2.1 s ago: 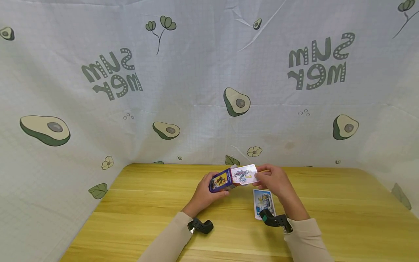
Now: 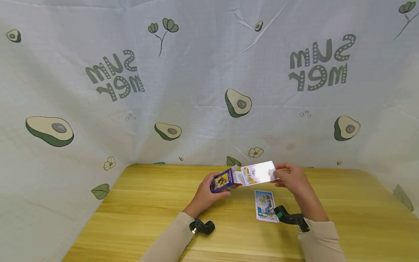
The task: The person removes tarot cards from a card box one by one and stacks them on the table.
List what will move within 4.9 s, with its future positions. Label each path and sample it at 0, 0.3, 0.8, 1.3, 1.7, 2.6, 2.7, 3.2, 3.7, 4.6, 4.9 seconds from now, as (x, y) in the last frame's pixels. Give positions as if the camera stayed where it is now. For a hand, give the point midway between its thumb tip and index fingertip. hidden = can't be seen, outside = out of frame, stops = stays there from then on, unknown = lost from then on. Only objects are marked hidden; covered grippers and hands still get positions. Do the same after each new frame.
tarot card with knight on horseback: (259, 173) (260, 175) (264, 179) (266, 184) (267, 187) (270, 195) (270, 196) (270, 199) (268, 202) stops
right hand: (282, 171) (283, 172) (285, 174) (286, 176) (286, 178) (285, 183) (285, 184) (283, 187) (281, 190) stops

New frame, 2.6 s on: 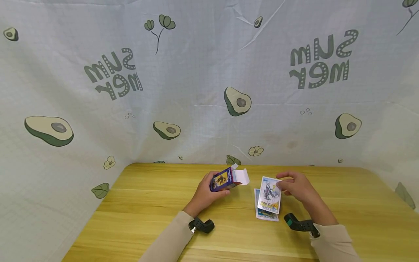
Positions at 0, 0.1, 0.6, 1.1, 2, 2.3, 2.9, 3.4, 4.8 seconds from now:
tarot card with knight on horseback: (270, 194) (270, 195) (270, 199) (268, 202) (268, 202) (267, 202) (267, 202) (265, 204) (263, 207)
right hand: (286, 182) (285, 183) (284, 186) (282, 189) (282, 192) stops

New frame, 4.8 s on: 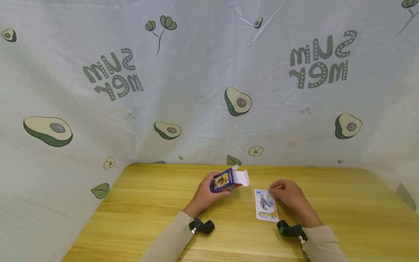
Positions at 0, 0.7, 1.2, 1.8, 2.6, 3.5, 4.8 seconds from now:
right hand: (280, 192) (269, 179) (261, 176) (252, 175) (248, 180) stops

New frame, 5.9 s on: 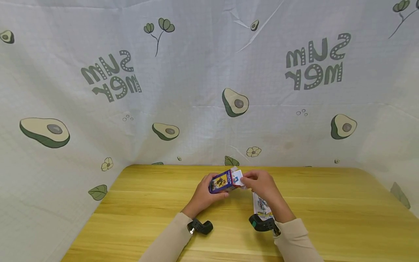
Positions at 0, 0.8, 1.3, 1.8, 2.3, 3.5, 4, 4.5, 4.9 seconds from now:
tarot card with figure holding a cup: (236, 178) (238, 177) (240, 178) (242, 177) (245, 176) (256, 174) (260, 177) (262, 182) (262, 185)
right hand: (250, 179) (256, 178) (258, 177) (263, 175) (267, 174) (279, 172) (281, 175) stops

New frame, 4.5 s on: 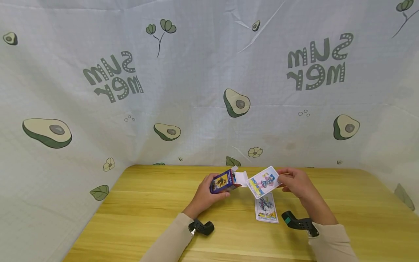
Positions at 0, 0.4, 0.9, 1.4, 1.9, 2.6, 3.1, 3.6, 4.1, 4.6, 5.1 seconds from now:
tarot card with figure holding a cup: (264, 183) (263, 186) (264, 191) (265, 192) (266, 195) (267, 200) (267, 202) (266, 203) stops
right hand: (285, 177) (284, 178) (281, 179) (280, 179) (280, 182) (279, 189) (280, 190) (279, 192) stops

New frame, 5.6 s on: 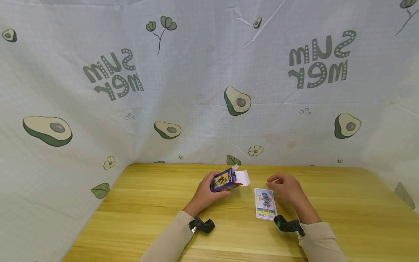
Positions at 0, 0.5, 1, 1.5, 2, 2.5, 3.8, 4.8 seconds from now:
right hand: (277, 185) (267, 177) (259, 177) (253, 178) (248, 183) (248, 184) (258, 180) (265, 177)

